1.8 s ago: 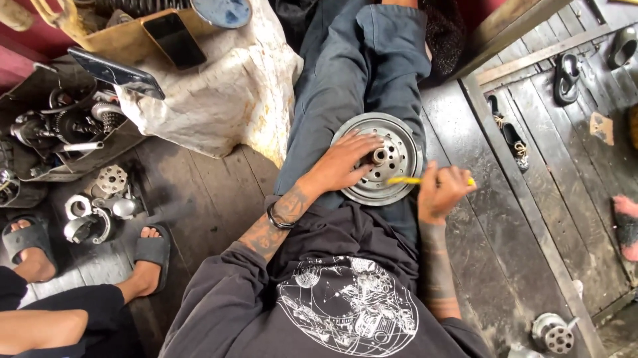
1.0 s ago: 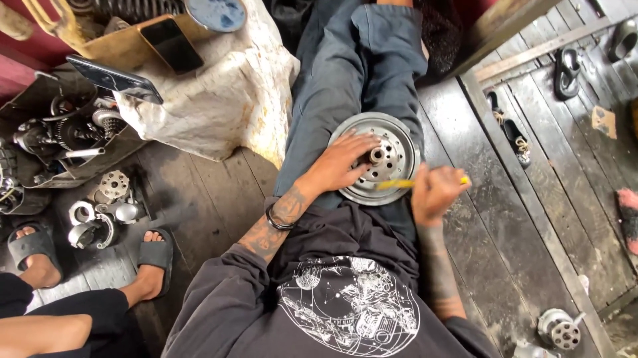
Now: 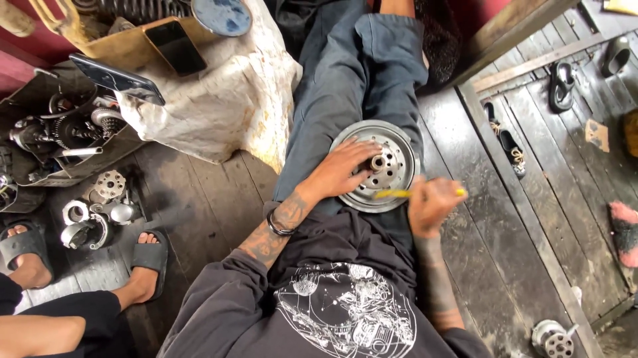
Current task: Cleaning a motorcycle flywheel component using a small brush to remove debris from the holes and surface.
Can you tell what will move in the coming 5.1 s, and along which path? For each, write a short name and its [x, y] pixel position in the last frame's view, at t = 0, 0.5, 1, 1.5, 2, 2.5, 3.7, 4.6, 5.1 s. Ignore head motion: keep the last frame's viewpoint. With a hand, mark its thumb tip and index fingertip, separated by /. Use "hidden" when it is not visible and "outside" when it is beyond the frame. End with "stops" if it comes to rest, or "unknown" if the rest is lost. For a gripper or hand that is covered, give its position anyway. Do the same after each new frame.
small yellow-handled brush: [417, 194] [428, 185] [418, 188] [411, 195] [423, 188] [426, 184] [429, 183] [428, 184] [409, 194]
right hand: [422, 176]/[422, 195] [435, 170]/[433, 188] [424, 170]/[425, 188] [409, 175]/[414, 197] [430, 171]/[430, 191] [431, 168]/[431, 187] [438, 166]/[437, 186] [435, 168]/[435, 186] [405, 175]/[411, 195]

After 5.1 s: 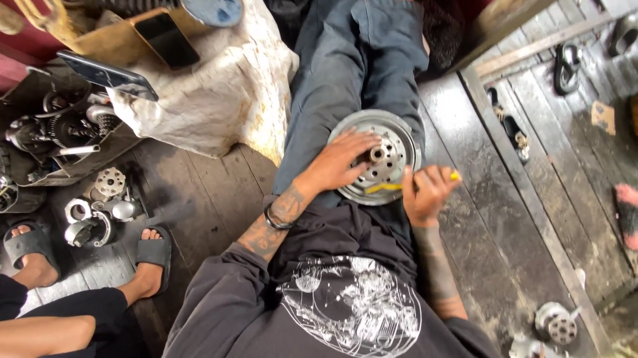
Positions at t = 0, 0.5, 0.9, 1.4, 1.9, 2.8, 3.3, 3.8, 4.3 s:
small yellow-handled brush: [411, 185] [424, 175] [407, 186] [429, 174] [417, 179] [416, 180] [416, 183] [432, 172] [411, 182]
right hand: [406, 166]/[413, 186] [433, 157]/[434, 175] [404, 167]/[410, 187] [435, 158]/[435, 176] [422, 159]/[423, 179] [418, 163]/[420, 181] [417, 166]/[420, 183] [440, 157]/[438, 178] [409, 162]/[415, 184]

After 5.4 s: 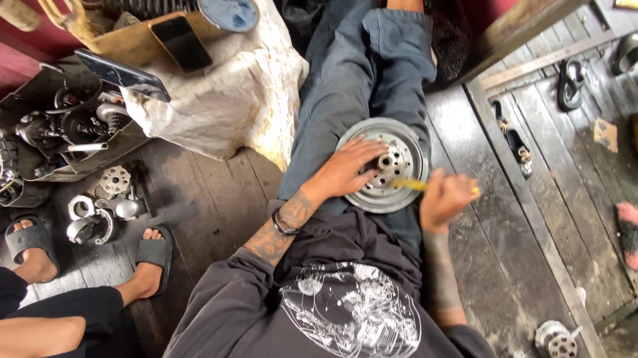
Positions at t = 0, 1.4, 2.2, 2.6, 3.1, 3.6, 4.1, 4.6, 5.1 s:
small yellow-handled brush: [432, 187] [424, 189] [422, 192] [417, 191] [429, 185] [433, 185] [416, 195] [435, 184] [420, 188]
right hand: [438, 170]/[440, 189] [430, 171]/[430, 190] [422, 174]/[422, 191] [416, 172]/[421, 191] [436, 168]/[436, 186] [443, 169]/[441, 185] [414, 175]/[420, 197] [442, 167]/[442, 187] [422, 169]/[424, 190]

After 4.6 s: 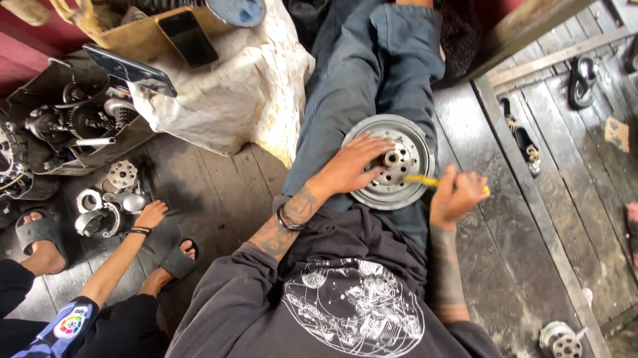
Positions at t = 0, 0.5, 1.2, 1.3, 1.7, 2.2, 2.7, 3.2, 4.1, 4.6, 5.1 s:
small yellow-handled brush: [441, 183] [425, 186] [438, 183] [440, 184] [428, 191] [430, 185] [433, 187] [431, 187] [417, 192] [442, 181] [419, 192]
right hand: [448, 166]/[448, 185] [429, 167]/[430, 188] [443, 165]/[443, 184] [446, 167]/[446, 186] [434, 175]/[432, 191] [438, 167]/[438, 185] [440, 171]/[439, 187] [435, 168]/[435, 186] [411, 173]/[420, 196] [451, 166]/[450, 186] [413, 173]/[421, 194]

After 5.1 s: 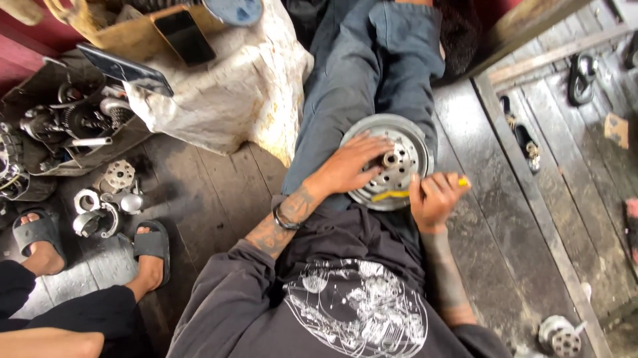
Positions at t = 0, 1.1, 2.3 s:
small yellow-handled brush: [419, 191] [441, 180] [424, 186]
right hand: [413, 171]/[421, 193] [450, 161]/[447, 182] [425, 167]/[427, 186]

